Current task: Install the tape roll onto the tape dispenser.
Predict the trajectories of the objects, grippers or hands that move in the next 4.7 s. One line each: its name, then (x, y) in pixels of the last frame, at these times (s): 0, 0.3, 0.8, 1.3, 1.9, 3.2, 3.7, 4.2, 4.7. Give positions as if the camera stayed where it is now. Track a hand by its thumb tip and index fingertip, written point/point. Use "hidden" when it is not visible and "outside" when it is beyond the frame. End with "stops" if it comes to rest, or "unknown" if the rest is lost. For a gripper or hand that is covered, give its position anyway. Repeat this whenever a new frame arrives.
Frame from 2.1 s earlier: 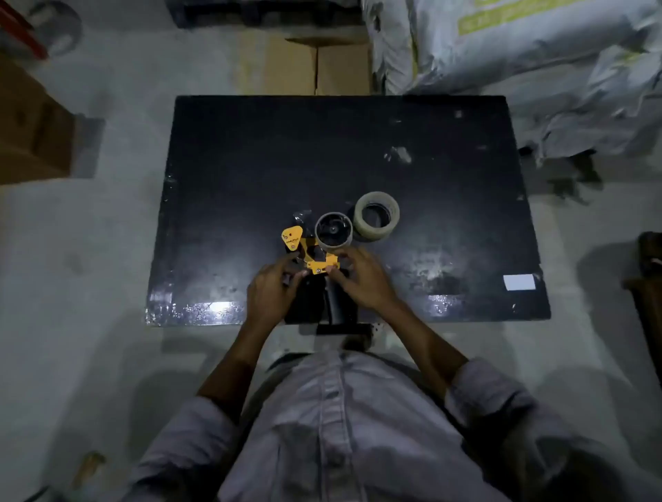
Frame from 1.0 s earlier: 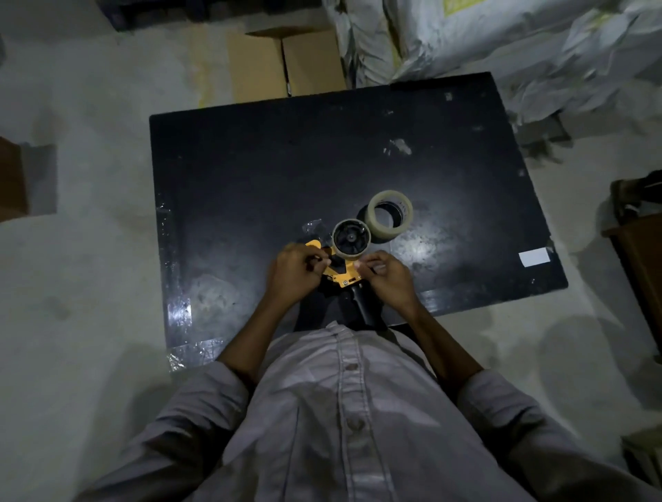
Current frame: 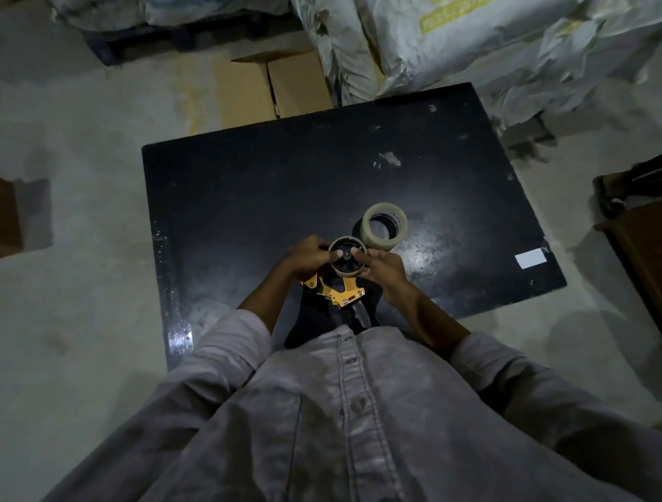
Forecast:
nearly empty tape core: (348, 256) (346, 257) (343, 262) (344, 258) (342, 261) (395, 282) stops
full roll of clear tape: (385, 225) (385, 225) (385, 225) (385, 225) (385, 225) (385, 225) (383, 224) (366, 213) (340, 242)
left hand: (344, 251)/(335, 259) (345, 251)/(332, 263) (341, 255)/(332, 259) (336, 248)/(333, 251) (324, 242)/(327, 252) (320, 244)/(318, 245) (316, 241)/(317, 242) (324, 223)/(321, 216) (322, 224)/(330, 222)
right hand: (351, 249)/(356, 253) (352, 252)/(355, 255) (347, 255)/(360, 258) (348, 255)/(362, 263) (334, 258)/(356, 259) (392, 261)/(399, 257) (367, 226)/(396, 199) (347, 227)/(378, 179) (354, 228)/(353, 211)

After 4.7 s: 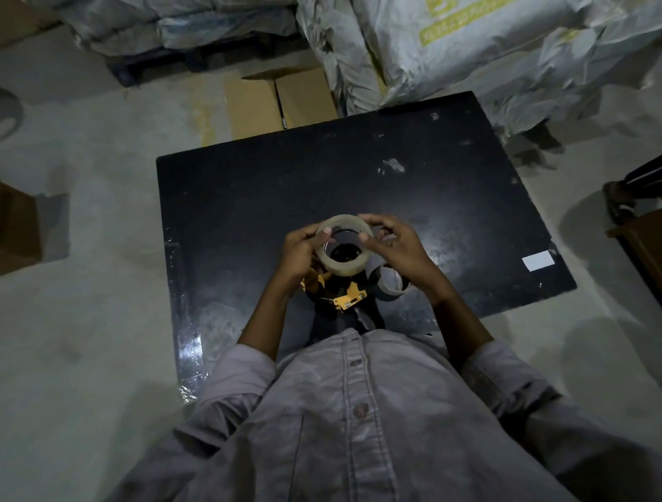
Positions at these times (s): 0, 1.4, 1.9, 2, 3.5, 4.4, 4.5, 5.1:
full roll of clear tape: (344, 244) (360, 244) (352, 237) (353, 237) (346, 256) stops
left hand: (327, 227)/(335, 225) (341, 247)/(332, 245) (338, 246)/(323, 240) (335, 245)/(324, 244) (326, 258)/(329, 236) (334, 240)/(332, 214) (331, 238)/(330, 214) (329, 242)/(333, 224)
right hand: (357, 230)/(357, 214) (375, 232)/(379, 228) (364, 241)/(371, 238) (367, 243)/(373, 236) (361, 232)/(357, 225) (360, 221)/(352, 225) (361, 222)/(351, 226) (360, 223)/(357, 233)

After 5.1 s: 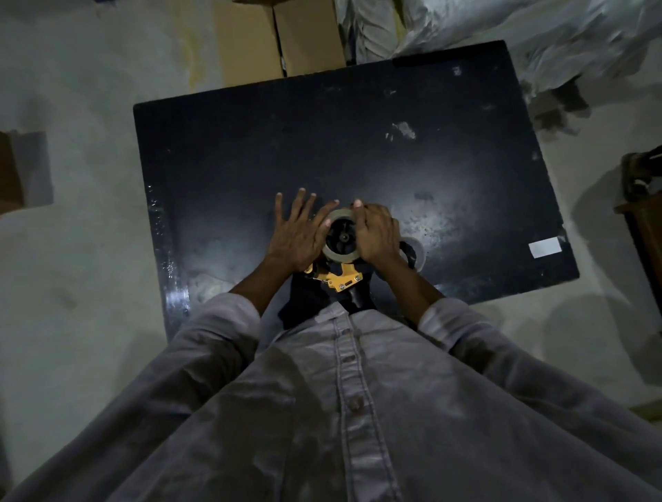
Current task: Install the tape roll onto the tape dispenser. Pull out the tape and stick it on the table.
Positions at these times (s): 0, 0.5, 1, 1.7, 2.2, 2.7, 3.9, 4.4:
left hand: (326, 217)/(332, 195) (332, 217)/(330, 200) (332, 223)/(327, 207) (304, 266)/(307, 258) (314, 273)/(312, 267) (312, 278)/(310, 275) (310, 249)/(305, 250) (313, 243)/(304, 245)
right hand: (361, 198)/(357, 206) (362, 202)/(359, 210) (360, 206)/(361, 210) (365, 246)/(369, 235) (345, 294)/(360, 262) (349, 291)/(356, 258) (340, 252)/(372, 220) (346, 254)/(346, 199)

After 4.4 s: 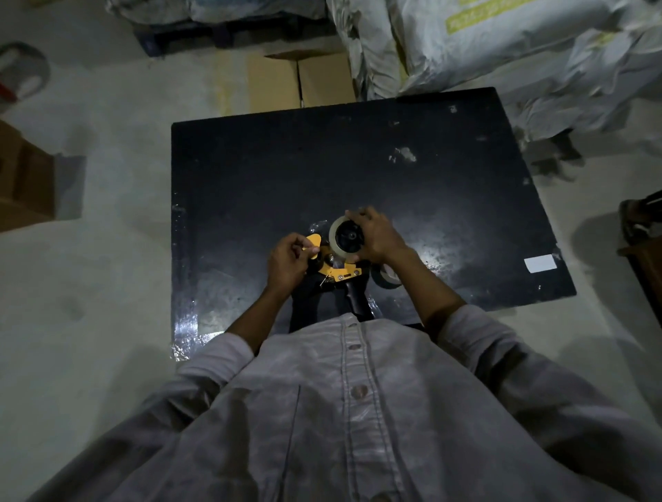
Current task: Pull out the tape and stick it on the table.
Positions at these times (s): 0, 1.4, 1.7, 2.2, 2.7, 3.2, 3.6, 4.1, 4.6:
full roll of clear tape: (351, 237) (352, 235) (351, 237) (348, 238) (343, 237) (340, 235) (342, 227) (335, 228) (332, 229)
left hand: (319, 243)/(310, 246) (329, 246)/(329, 246) (328, 250)/(329, 249) (324, 258)/(324, 257) (317, 261)/(318, 261) (310, 271)/(311, 272) (293, 279)/(292, 275) (301, 289)/(302, 281) (300, 290)/(301, 283)
right hand: (349, 257)/(351, 208) (359, 255)/(354, 208) (353, 254)/(351, 207) (348, 279)/(374, 255) (336, 292)/(366, 270) (342, 286)/(366, 264) (345, 279)/(368, 263) (339, 273)/(363, 239) (335, 280)/(357, 237)

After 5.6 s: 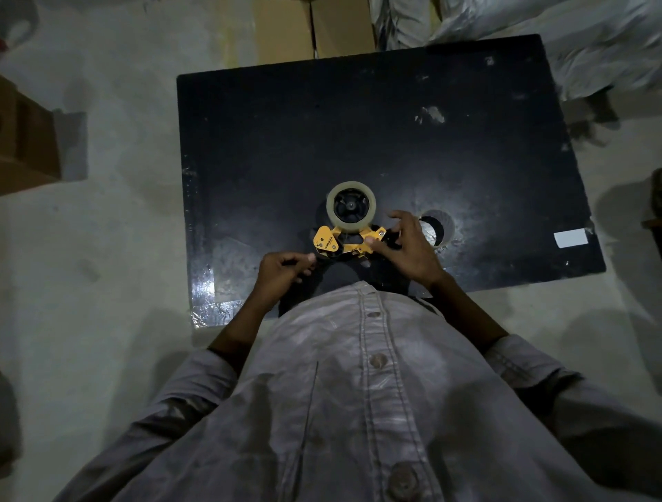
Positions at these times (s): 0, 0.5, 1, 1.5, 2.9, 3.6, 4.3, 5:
yellow and black tape dispenser: (355, 238) (355, 238) (355, 239) (355, 238) (372, 225) (379, 257) (360, 249) (352, 252)
full roll of clear tape: (351, 206) (351, 206) (351, 205) (351, 206) (390, 189) (392, 224) (359, 227) (352, 235)
left hand: (311, 255)/(313, 258) (315, 248)/(329, 271) (319, 260)/(328, 265) (319, 260)/(324, 262) (321, 217)/(328, 221) (298, 190)/(290, 200) (297, 185)/(292, 190) (298, 187)/(276, 183)
right hand: (366, 237)/(389, 211) (382, 221)/(383, 233) (385, 222)/(383, 232) (371, 216)/(376, 264) (390, 224)/(380, 256) (393, 262)/(395, 283) (371, 267)/(378, 271) (364, 275)/(366, 281)

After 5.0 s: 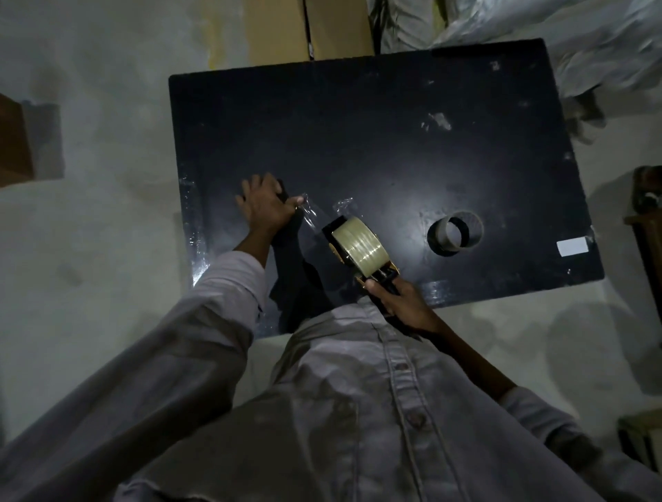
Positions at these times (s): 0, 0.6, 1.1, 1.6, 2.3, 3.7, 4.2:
yellow and black tape dispenser: (360, 264) (362, 258) (387, 283) (428, 327) (456, 355) (436, 298) (415, 230)
full roll of clear tape: (360, 246) (356, 240) (381, 266) (429, 310) (460, 335) (417, 292) (383, 234)
left hand: (301, 196)/(278, 191) (314, 240)/(317, 208) (330, 286)/(335, 245) (358, 321)/(371, 278) (371, 338)/(383, 293) (381, 324)/(360, 286) (350, 281)/(323, 236)
right hand: (373, 286)/(376, 293) (375, 267)/(378, 286) (401, 295)/(402, 307) (448, 341)/(443, 350) (470, 365)/(466, 384) (438, 327)/(444, 322) (415, 253)/(434, 254)

